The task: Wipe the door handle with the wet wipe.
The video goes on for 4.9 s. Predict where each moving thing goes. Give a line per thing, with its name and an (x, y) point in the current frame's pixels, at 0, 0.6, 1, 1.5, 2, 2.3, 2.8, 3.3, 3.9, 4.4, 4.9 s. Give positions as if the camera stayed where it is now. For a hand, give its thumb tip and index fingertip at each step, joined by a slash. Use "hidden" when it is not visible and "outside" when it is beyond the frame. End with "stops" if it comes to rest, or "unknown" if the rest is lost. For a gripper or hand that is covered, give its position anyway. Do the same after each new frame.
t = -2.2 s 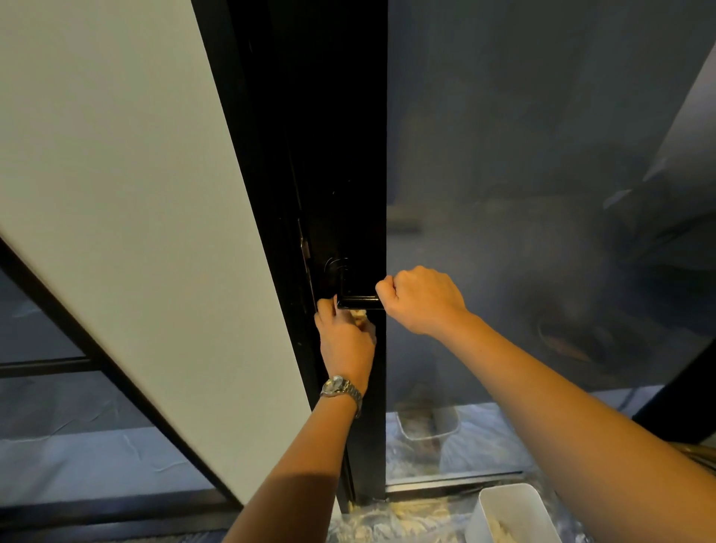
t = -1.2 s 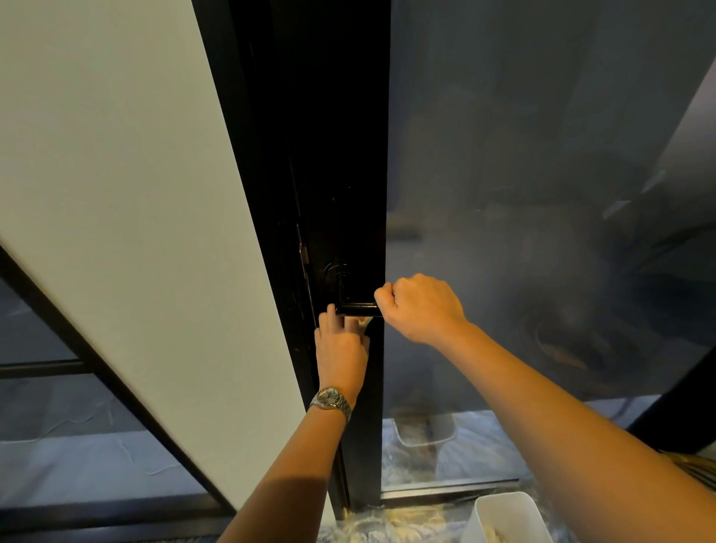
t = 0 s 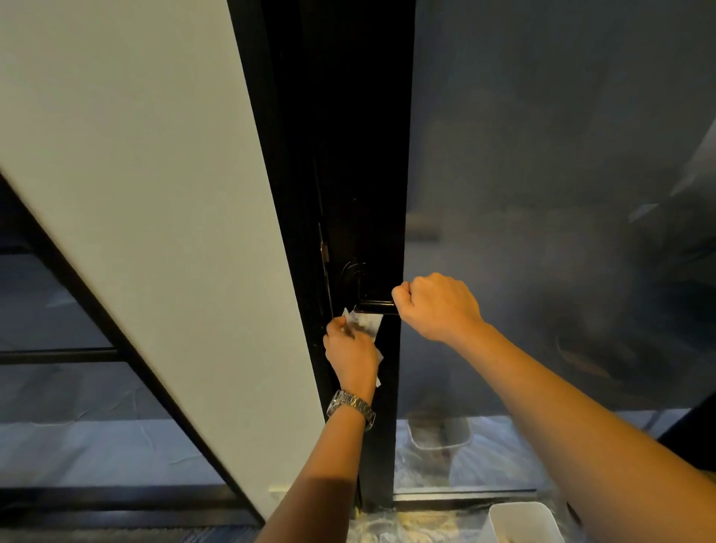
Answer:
white wet wipe: (366, 330) (376, 358) (406, 346) (364, 346) (364, 320) (386, 365) (341, 270) (349, 293) (342, 283) (350, 320) (349, 286)
left hand: (350, 324)/(346, 317) (356, 344)/(354, 335) (395, 337)/(397, 328) (348, 336)/(348, 326) (372, 326)/(365, 303) (364, 351)/(368, 348) (340, 265)/(343, 252) (337, 254)/(334, 250) (333, 271)/(337, 259) (334, 277)/(331, 266) (342, 277)/(343, 257)

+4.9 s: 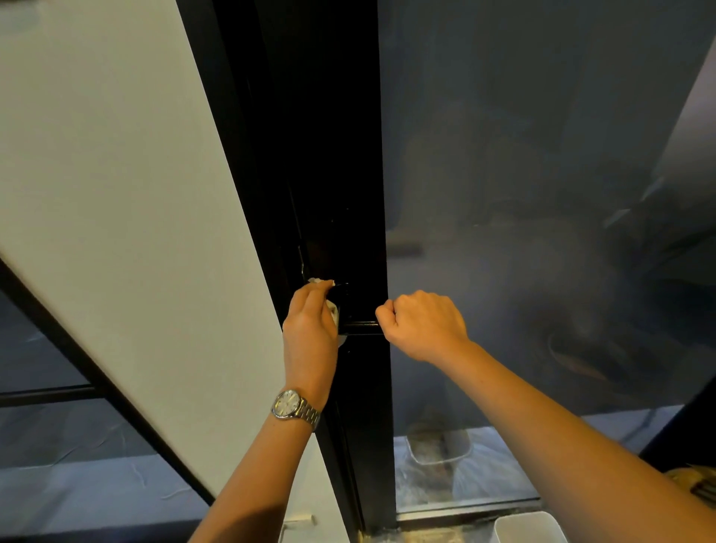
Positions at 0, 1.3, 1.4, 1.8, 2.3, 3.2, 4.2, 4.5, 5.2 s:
white wet wipe: (332, 308) (336, 363) (338, 360) (332, 332) (334, 319) (333, 347) (361, 356) (337, 355) (347, 344)
left hand: (325, 299)/(326, 278) (314, 300)/(316, 286) (315, 301)/(317, 286) (318, 278)/(317, 279) (317, 308)/(323, 310) (385, 359)/(376, 337) (374, 376)/(387, 352) (334, 346)/(333, 340) (338, 342)/(340, 325)

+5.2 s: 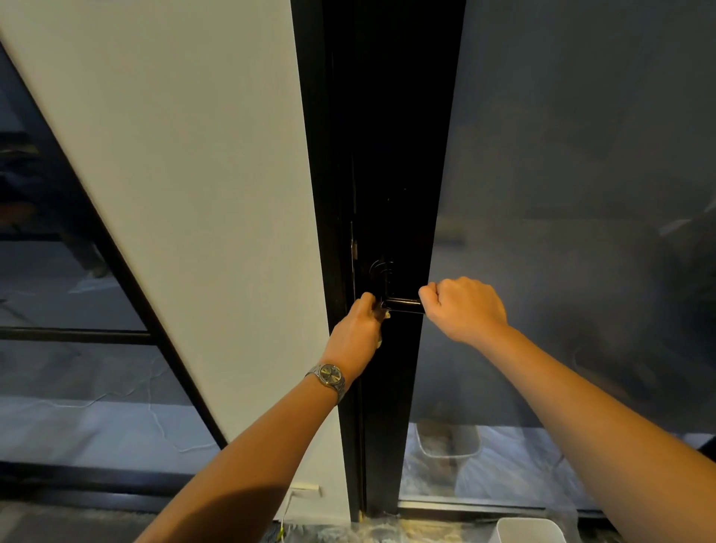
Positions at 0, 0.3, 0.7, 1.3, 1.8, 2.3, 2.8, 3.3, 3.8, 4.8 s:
white wet wipe: (383, 321) (392, 319) (382, 357) (381, 354) (387, 355) (389, 358) (379, 345) (412, 353) (381, 320) (381, 315)
left hand: (375, 319)/(378, 303) (391, 315)/(387, 292) (378, 307)/(372, 295) (370, 304)/(367, 289) (372, 310)/(370, 298) (365, 325)/(366, 313) (372, 350)/(362, 330) (394, 350)/(384, 344) (382, 323)/(384, 311) (378, 318)/(376, 311)

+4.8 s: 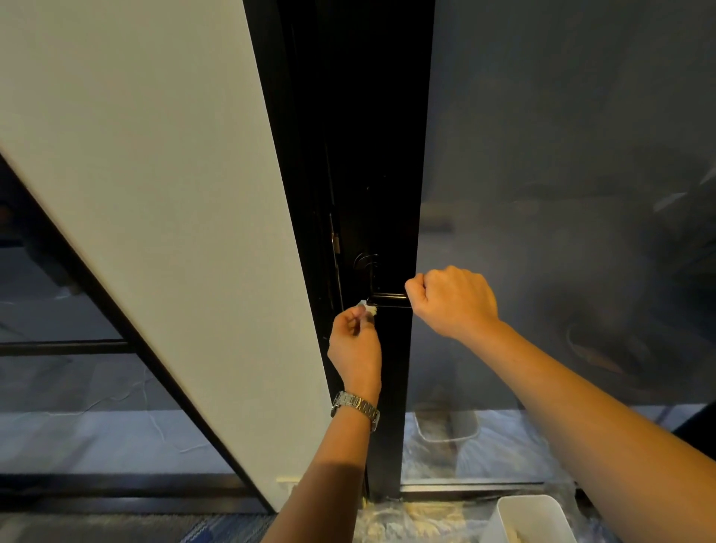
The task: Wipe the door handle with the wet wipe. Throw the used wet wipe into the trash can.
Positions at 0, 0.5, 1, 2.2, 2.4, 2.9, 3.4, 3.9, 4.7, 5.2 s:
white wet wipe: (368, 310) (367, 327) (415, 331) (366, 303) (359, 271) (367, 261) (400, 282) (438, 305) (501, 360) (591, 459)
left hand: (365, 313)/(363, 306) (359, 329)/(361, 321) (400, 332)/(401, 323) (358, 296)/(359, 284) (349, 269)/(352, 265) (355, 256)/(357, 242) (374, 292)/(364, 274) (435, 320)/(450, 302) (502, 347)/(499, 351) (582, 446)/(582, 444)
right hand: (418, 273)/(441, 309) (416, 274)/(441, 309) (418, 274)/(441, 309) (417, 284)/(427, 303) (415, 289)/(427, 305) (416, 288)/(431, 303) (445, 280)/(452, 306) (458, 312)/(448, 315) (513, 342)/(522, 354) (618, 474)/(629, 474)

